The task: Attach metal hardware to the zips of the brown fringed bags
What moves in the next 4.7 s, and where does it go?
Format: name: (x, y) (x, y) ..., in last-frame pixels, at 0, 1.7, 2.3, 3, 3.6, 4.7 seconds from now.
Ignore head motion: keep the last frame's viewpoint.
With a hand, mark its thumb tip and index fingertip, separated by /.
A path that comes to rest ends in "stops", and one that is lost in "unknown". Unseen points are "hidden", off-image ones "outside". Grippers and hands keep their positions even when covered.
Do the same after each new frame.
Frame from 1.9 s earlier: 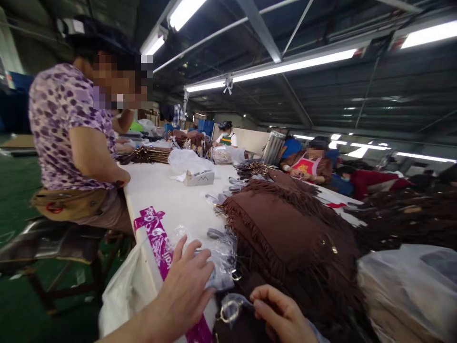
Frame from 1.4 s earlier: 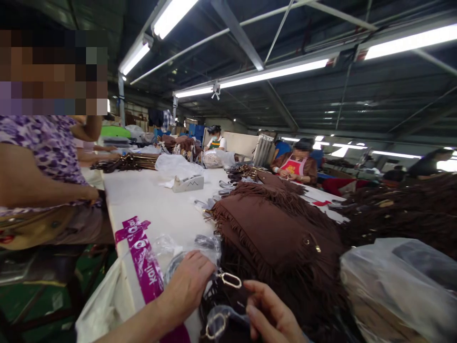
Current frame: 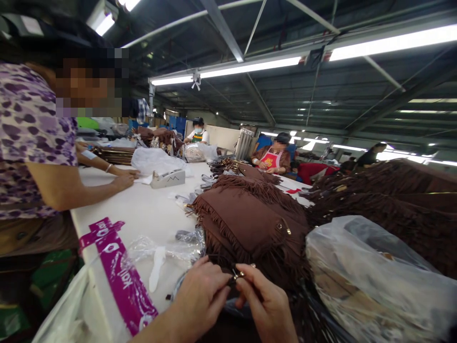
plastic-wrapped strap with gold clasp: (233, 277) hidden hidden outside outside outside
brown fringed bag with gold zip: (236, 326) outside outside outside outside outside
left hand: (225, 286)/(231, 298) outside (241, 315)/(229, 327) (231, 298)/(234, 303) (227, 316)/(248, 317) (228, 324)/(229, 336)

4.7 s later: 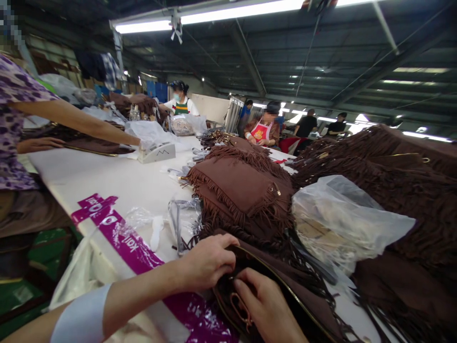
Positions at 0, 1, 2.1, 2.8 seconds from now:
plastic-wrapped strap with gold clasp: (241, 309) hidden (253, 311) (255, 315)
brown fringed bag with gold zip: (275, 291) (252, 268) (254, 276) (261, 279)
left hand: (230, 265)/(231, 273) (251, 275)/(247, 282) (251, 280)/(252, 286) (248, 278)/(248, 289)
right hand: (237, 281)/(236, 292) (269, 268)/(264, 246) (261, 264)/(258, 263) (256, 278)/(252, 286)

